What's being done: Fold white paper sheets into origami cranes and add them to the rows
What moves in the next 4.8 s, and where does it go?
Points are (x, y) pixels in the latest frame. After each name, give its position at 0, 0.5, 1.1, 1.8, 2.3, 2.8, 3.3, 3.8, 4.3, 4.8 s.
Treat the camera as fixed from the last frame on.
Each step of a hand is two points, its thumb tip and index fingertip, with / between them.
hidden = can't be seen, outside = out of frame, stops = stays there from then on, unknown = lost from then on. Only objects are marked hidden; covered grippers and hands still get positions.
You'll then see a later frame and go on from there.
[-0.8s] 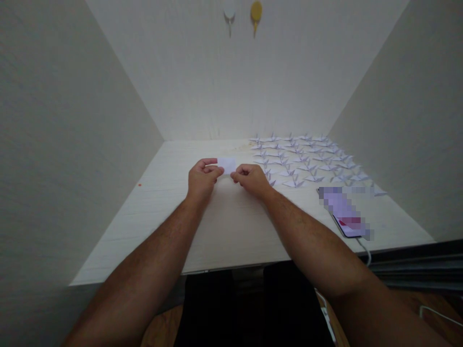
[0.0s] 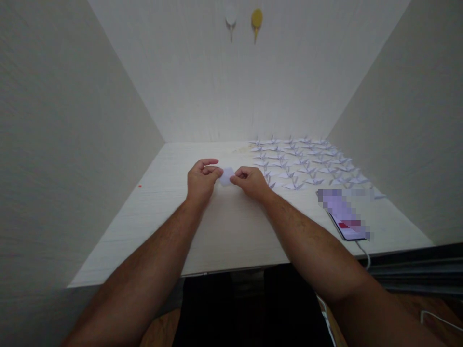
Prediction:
left hand: (223, 170)/(217, 162) (228, 171)/(221, 173) (225, 171)/(224, 171) (230, 174)/(229, 176) (237, 181)/(231, 178) (235, 183)/(227, 183) (234, 179)/(228, 177) (232, 179)/(227, 177) (226, 173)/(221, 173) (226, 174)/(221, 173)
right hand: (231, 177)/(235, 180) (232, 173)/(236, 174) (233, 171)/(234, 172) (233, 172)/(234, 175) (238, 168)/(241, 173) (236, 167)/(241, 178) (232, 172)/(236, 177) (230, 173)/(235, 178) stops

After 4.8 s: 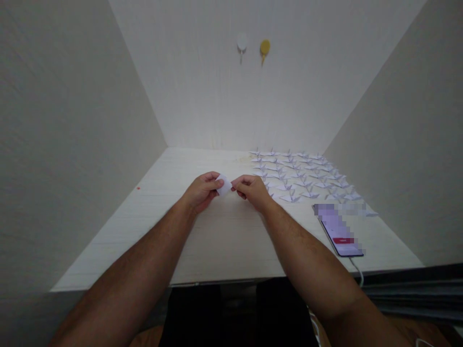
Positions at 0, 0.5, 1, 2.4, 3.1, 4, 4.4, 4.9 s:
left hand: (227, 182)/(222, 181) (229, 183)/(226, 181) (228, 186)/(226, 180) (226, 195)/(224, 186) (231, 195)/(228, 186) (233, 194)/(228, 189) (232, 194)/(230, 191) (235, 193)/(232, 192)
right hand: (232, 184)/(232, 186) (232, 189)/(230, 186) (233, 189)/(232, 187) (233, 186)/(236, 185) (235, 182)/(239, 183) (237, 180)/(240, 181) stops

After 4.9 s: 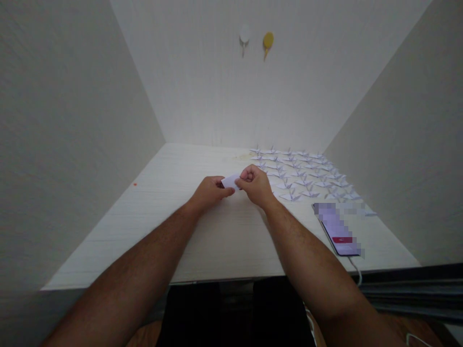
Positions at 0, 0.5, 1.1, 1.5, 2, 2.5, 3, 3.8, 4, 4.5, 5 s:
left hand: (235, 191)/(232, 190) (235, 192)/(232, 193) (234, 186)/(231, 186) (232, 186)/(228, 189) (230, 181)/(225, 185) (230, 179)/(223, 185) (226, 174)/(220, 181) (228, 177)/(225, 178) (228, 176)/(224, 177) (230, 177)/(228, 174) (226, 178)/(224, 168)
right hand: (235, 181)/(243, 178) (238, 181)/(245, 178) (236, 184)/(242, 180) (232, 186)/(237, 181) (232, 183)/(236, 188) (231, 184)/(236, 192) (232, 185)/(234, 191) (232, 188)/(234, 195) (232, 187)/(233, 194) (234, 177)/(233, 181) (236, 180)/(236, 181)

